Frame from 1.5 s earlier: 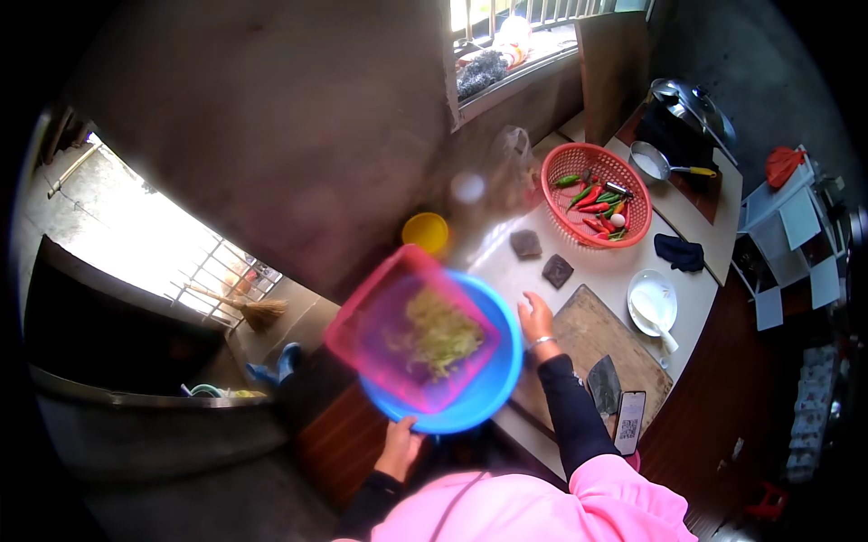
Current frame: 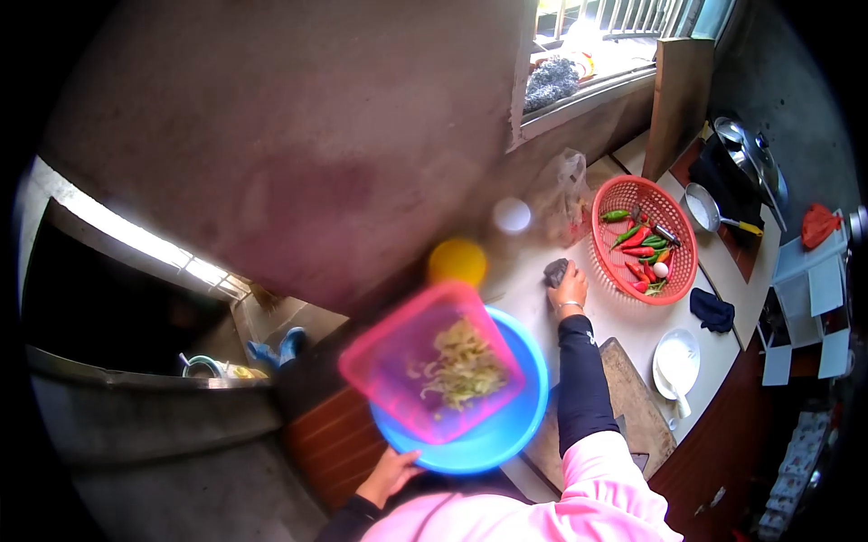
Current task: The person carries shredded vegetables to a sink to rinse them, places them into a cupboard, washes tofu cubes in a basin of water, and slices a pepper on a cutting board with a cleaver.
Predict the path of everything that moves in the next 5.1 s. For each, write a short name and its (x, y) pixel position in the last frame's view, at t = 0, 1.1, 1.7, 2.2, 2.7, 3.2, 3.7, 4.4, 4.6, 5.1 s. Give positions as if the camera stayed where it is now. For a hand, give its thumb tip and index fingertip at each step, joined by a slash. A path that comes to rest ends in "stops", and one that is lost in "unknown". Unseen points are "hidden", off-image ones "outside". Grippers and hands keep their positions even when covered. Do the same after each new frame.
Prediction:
pink rectangular colander with shredded vegetables: (433, 362) (423, 389) (434, 378) (396, 405) (342, 415) (328, 425) (306, 427) (297, 424) (325, 418) (344, 412)
dark brown tofu block: hidden (511, 424) (508, 444) (538, 451) (491, 433) (456, 426) (429, 420) hidden hidden hidden
dark brown tofu block: (555, 272) (535, 419) (535, 437) (569, 450) (513, 414) hidden hidden hidden hidden hidden
left hand: (418, 454)/(416, 436) (377, 432)/(360, 410) (407, 408)/(407, 396) (368, 432)/(373, 428) (324, 451)/(325, 436) (318, 474)/(318, 446) (311, 478)/(305, 455) (323, 474)/(315, 456) (352, 471)/(351, 458) (368, 465)/(369, 457)
right hand: (551, 286)/(573, 261) (533, 429)/(513, 409) (526, 449)/(511, 427) (560, 461)/(542, 436) (495, 425)/(495, 408) (446, 420)/(448, 393) (432, 420)/(436, 392) (359, 379)/(359, 366) (359, 415)/(361, 392) (376, 419)/(369, 402)

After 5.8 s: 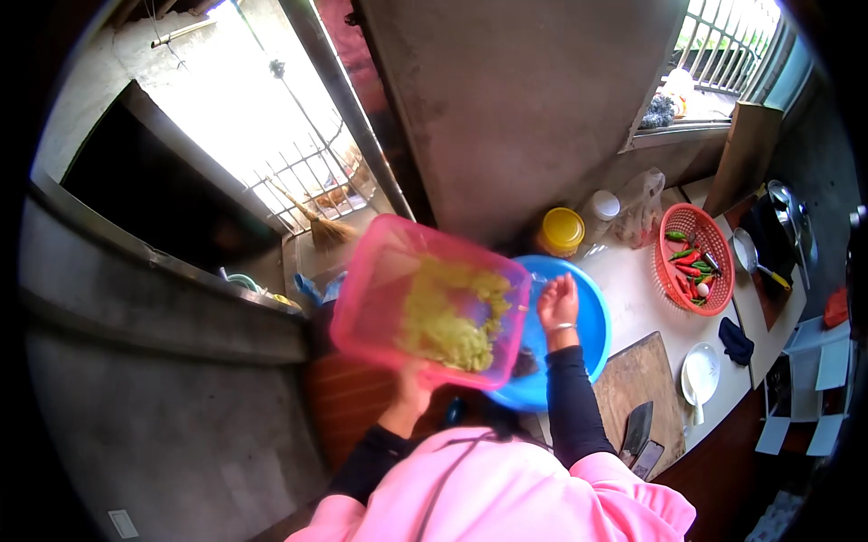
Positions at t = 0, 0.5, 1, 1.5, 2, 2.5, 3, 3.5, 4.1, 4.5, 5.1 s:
pink rectangular colander with shredded vegetables: (430, 302) (447, 294) (432, 296) (445, 301) (444, 306) (433, 311) (417, 306) (421, 301) (431, 298) (434, 299) (440, 296)
left hand: (426, 363)/(432, 348) (443, 358)/(451, 353) (437, 355)/(444, 348) (446, 363)/(448, 359) (443, 371)/(452, 350) (435, 374)/(444, 358) (428, 373)/(431, 368) (431, 371)/(430, 356) (441, 363)/(442, 360) (437, 365)/(441, 359) (436, 367)/(440, 347)
right hand: (570, 275)/(561, 284) (481, 297)/(485, 282) (520, 290)/(537, 264) (456, 323)/(452, 303) (482, 326)/(486, 311) (484, 314)/(482, 290) (543, 291)/(524, 293) (560, 301)/(547, 302) (431, 344)/(424, 324) (467, 294)/(475, 285) (490, 305)/(491, 296)

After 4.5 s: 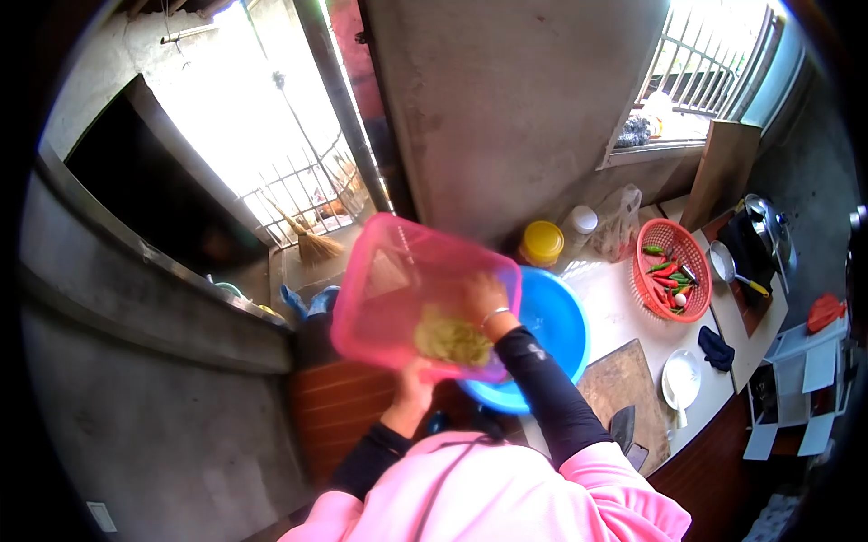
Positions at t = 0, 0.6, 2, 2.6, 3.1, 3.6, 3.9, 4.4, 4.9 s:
pink rectangular colander with shredded vegetables: (425, 298) (429, 298) (387, 300) (393, 293) (369, 305) (377, 305) (391, 300) (379, 303) (384, 305)
left hand: (427, 361)/(430, 355) (425, 364)/(429, 346) (393, 361)/(398, 348) (401, 355)/(404, 345) (381, 364)/(384, 356) (387, 364)/(390, 355) (398, 361)/(404, 348) (387, 358)/(391, 348) (387, 360)/(389, 348)
right hand: (454, 298)/(461, 290) (475, 308)/(476, 301) (502, 304)/(504, 293) (448, 319)/(440, 310) (507, 318)/(508, 307) (504, 284)/(493, 283) (431, 327)/(447, 296) (524, 317)/(534, 312) (521, 346)/(523, 344)

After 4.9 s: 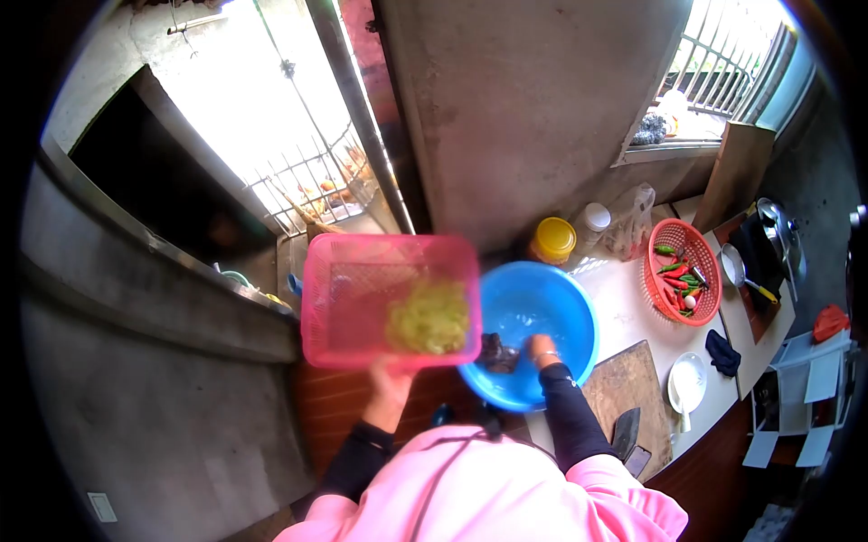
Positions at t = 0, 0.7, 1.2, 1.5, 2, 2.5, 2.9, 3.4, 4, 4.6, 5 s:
pink rectangular colander with shredded vegetables: (391, 301) (386, 299) (352, 303) (325, 302) (347, 268) (523, 409) outside outside hidden hidden hidden
left hand: (392, 357)/(395, 345) (385, 358)/(391, 341) (349, 360)/(352, 346) (326, 347)/(332, 336) (317, 324)/(335, 311) (419, 457)/(465, 441) outside outside unknown
right hand: (528, 343)/(530, 342) (517, 307)/(525, 293) (515, 335)/(521, 328) (497, 312)/(503, 308) (505, 361)/(497, 366) (454, 489)/(472, 469) outside unknown

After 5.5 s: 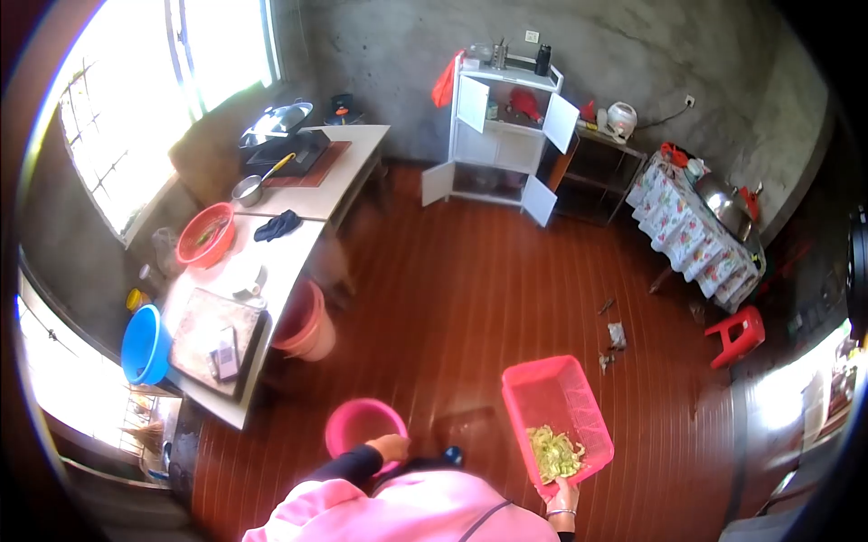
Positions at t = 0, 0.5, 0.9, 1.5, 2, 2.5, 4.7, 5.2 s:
pink rectangular colander with shredded vegetables: (557, 421) (587, 320) (567, 232) (517, 163) (525, 92) (521, 60) (507, 70) (507, 70)
left hand: (409, 452)/(408, 448) (538, 278)/(551, 256) (621, 127)/(631, 111) (495, 136)/(499, 132) (430, 188)/(426, 190) (456, 171)/(447, 175) (468, 142)/(461, 143) (461, 134)/(452, 131)
right hand: (560, 477)/(565, 467) (596, 376)/(601, 372) (592, 277)/(591, 278) (543, 195)/(542, 198) (549, 119)/(549, 124) (546, 72)/(545, 76) (484, 133)/(478, 132) (434, 133)/(428, 139)

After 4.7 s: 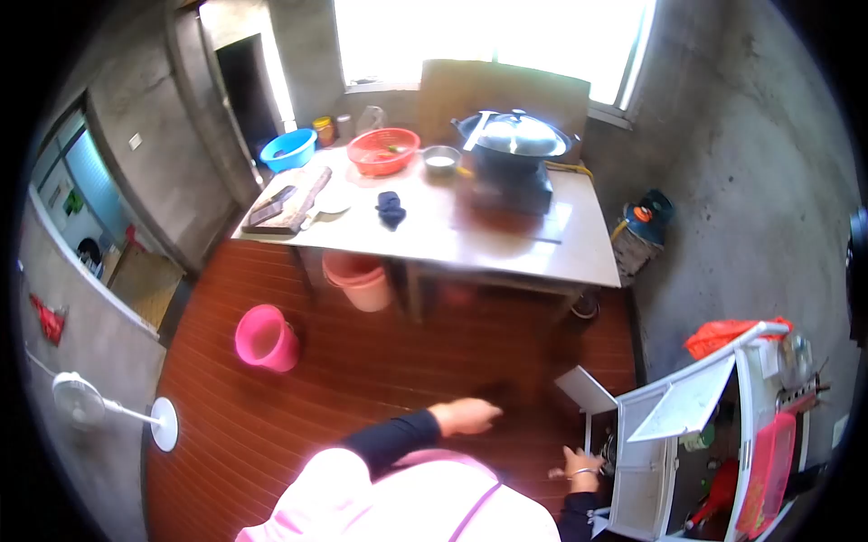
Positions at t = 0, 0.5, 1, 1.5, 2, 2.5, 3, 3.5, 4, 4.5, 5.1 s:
smartphone showing a QR code: (266, 213) (266, 213) (266, 213) (266, 213) (266, 213) (266, 213) (270, 215) (272, 215) (271, 224) (329, 223) (352, 224)
left hand: (488, 424)/(497, 411) (392, 395)/(418, 378) (273, 369)/(277, 357) (274, 315)/(274, 310) (268, 274)/(268, 271) (250, 218)/(249, 207) (251, 214)/(250, 198) (254, 217)/(252, 200) (261, 209)/(269, 210) (301, 208)/(312, 215) (329, 216)/(333, 203)
right hand: (561, 454)/(575, 442) (415, 344)/(424, 338) (362, 320)/(372, 314) (355, 251)/(361, 248) (345, 229)/(349, 227) (330, 221)/(336, 217) (330, 218)/(339, 216) (334, 211)/(343, 208) (333, 207)/(341, 205) (368, 195)/(373, 182) (376, 181)/(376, 179)

